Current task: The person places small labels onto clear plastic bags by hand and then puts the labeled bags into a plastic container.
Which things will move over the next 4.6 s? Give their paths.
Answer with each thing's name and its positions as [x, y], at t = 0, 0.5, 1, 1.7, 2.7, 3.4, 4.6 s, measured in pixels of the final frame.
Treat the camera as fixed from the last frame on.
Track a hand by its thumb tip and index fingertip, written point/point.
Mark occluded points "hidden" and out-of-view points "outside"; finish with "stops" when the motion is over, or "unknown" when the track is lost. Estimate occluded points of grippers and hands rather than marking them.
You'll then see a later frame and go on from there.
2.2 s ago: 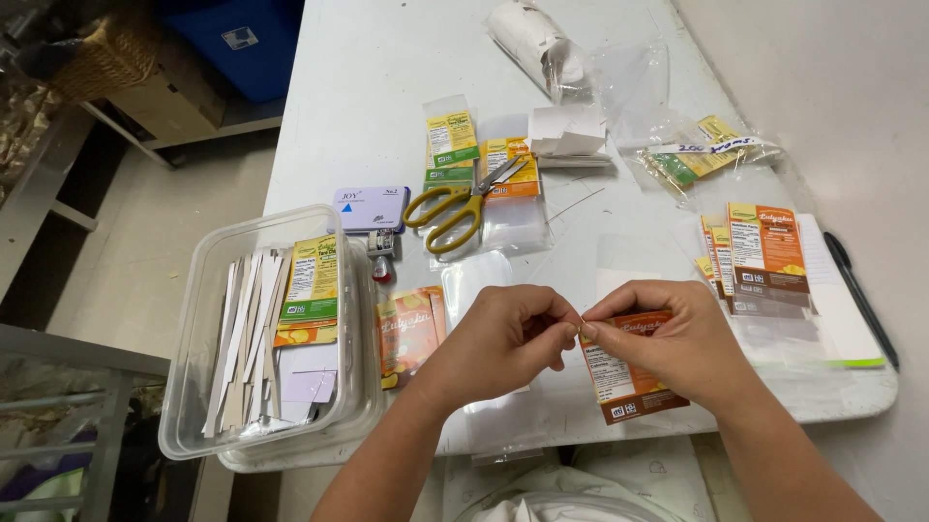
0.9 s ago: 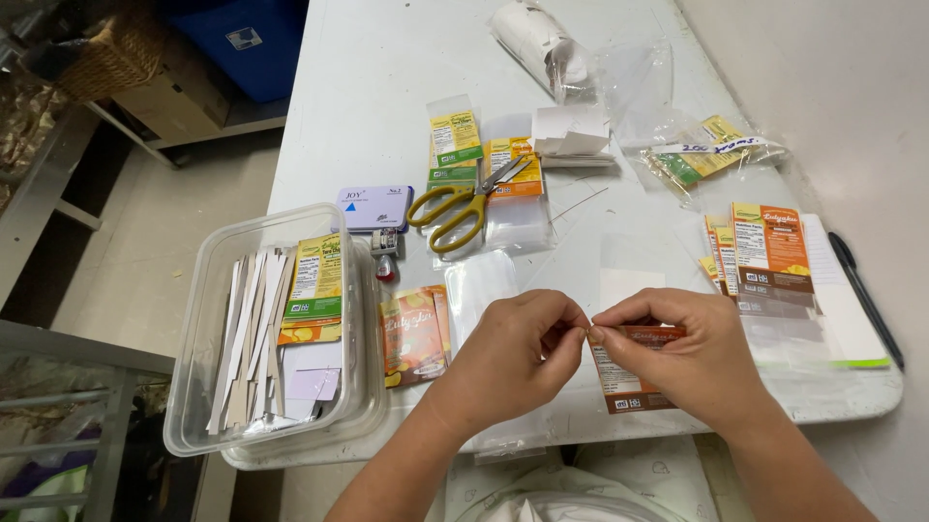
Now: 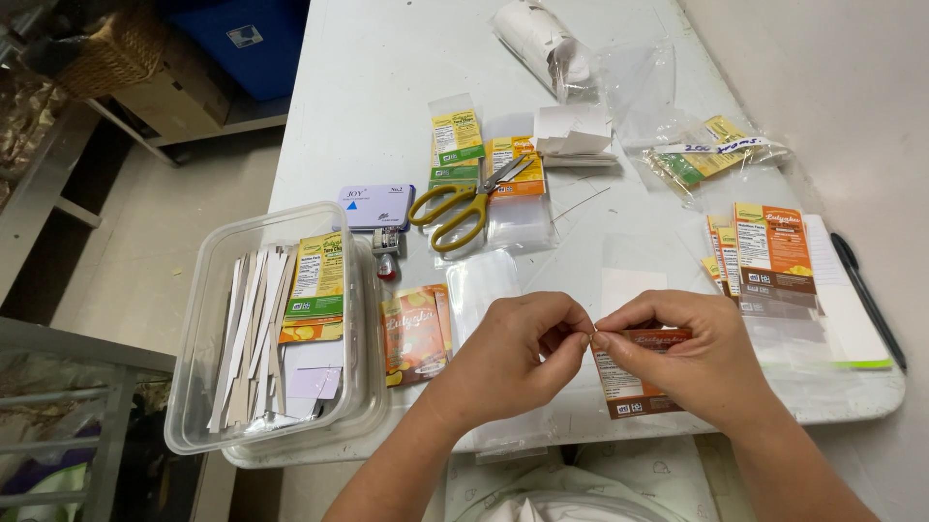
orange nutrition label: [643, 373] [643, 374] [575, 296] [614, 295] [625, 329] [637, 309] [643, 314]
left hand: [576, 343]/[587, 347] [583, 345]/[585, 355] [604, 346]/[611, 343] [572, 304]/[570, 313] [600, 312]/[606, 309] [606, 316]/[613, 297] [617, 328]/[622, 290]
right hand: [598, 342]/[600, 336] [601, 343]/[603, 339] [610, 331]/[615, 309] [647, 318]/[634, 303] [621, 314]/[628, 307] [659, 327]/[664, 301] [661, 335]/[663, 301]

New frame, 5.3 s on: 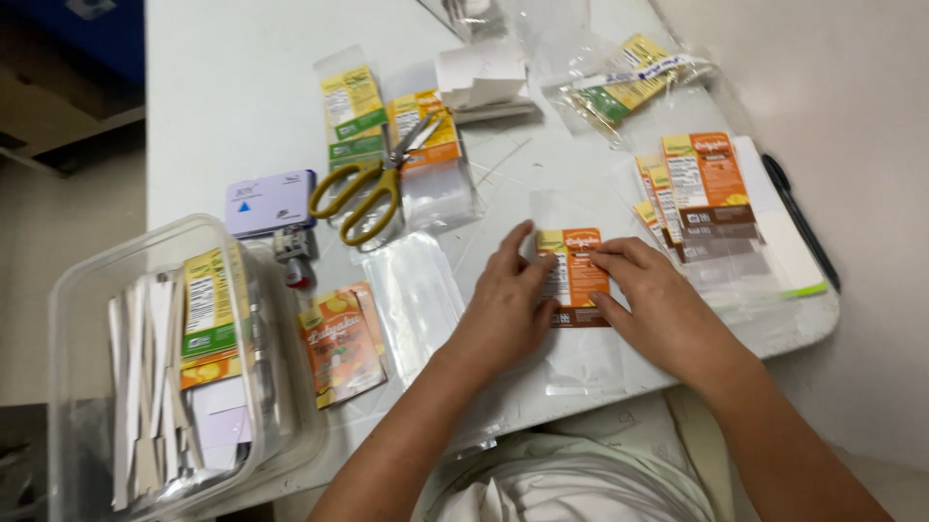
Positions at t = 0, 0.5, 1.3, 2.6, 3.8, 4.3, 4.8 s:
orange nutrition label: [573, 277] [579, 279] [579, 263] [571, 275] [638, 221] [714, 197] [714, 197]
clear plastic bag: [578, 294] [578, 294] [578, 294] [576, 295] [643, 232] [723, 221] [723, 221]
left hand: [551, 303]/[549, 257] [551, 309]/[545, 271] [546, 287]/[543, 285] [458, 239]/[462, 205] [400, 374]/[350, 325] [375, 396]/[358, 362] [340, 414]/[352, 371]
right hand: [594, 295]/[590, 256] [556, 244]/[554, 231] [545, 251]/[556, 236] [550, 333]/[554, 264] [646, 218]/[654, 153] [495, 383]/[472, 333] [451, 444]/[431, 394]

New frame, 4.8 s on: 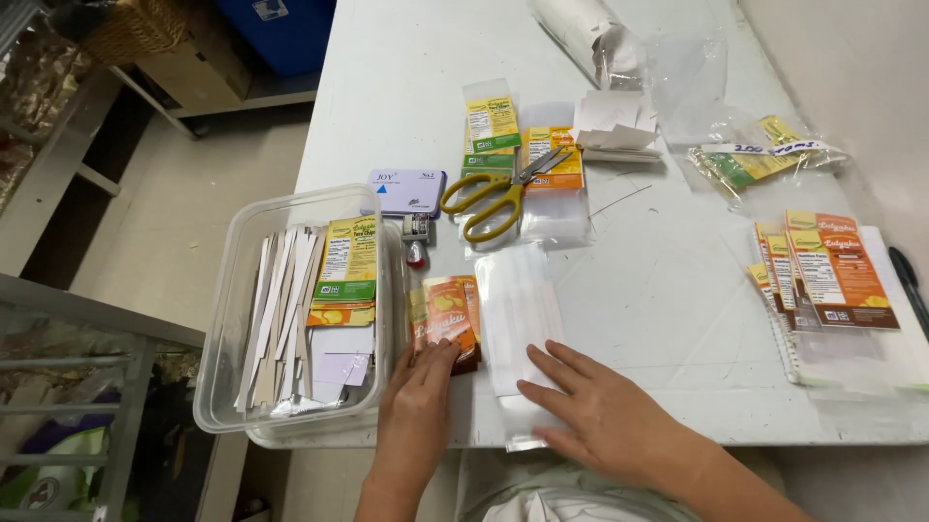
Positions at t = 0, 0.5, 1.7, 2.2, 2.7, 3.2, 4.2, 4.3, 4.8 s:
clear plastic bag: [523, 342] [651, 337] [664, 317] stops
orange taro chips label: [443, 322] [446, 315] [699, 379] [684, 366] [603, 327] [332, 254] [354, 263] stops
pair of orange nutrition labels: hidden hidden [441, 326] [441, 326] [441, 326] [441, 326] [444, 319] [444, 320] [595, 329]
left hand: [431, 384]/[454, 347] [435, 374]/[455, 339] [661, 323]/[655, 325] [645, 350]/[643, 337] [558, 339]/[561, 332] [295, 274]/[289, 253] [433, 372]/[455, 354] [431, 379]/[455, 356] [608, 402]/[624, 377]
right hand: [535, 435]/[523, 386] [683, 403]/[647, 368] [667, 325]/[665, 318] [663, 310]/[665, 303] [621, 361]/[617, 340] [671, 358]/[665, 340] [652, 376]/[645, 359] [647, 378]/[639, 360] [616, 323]/[601, 307]

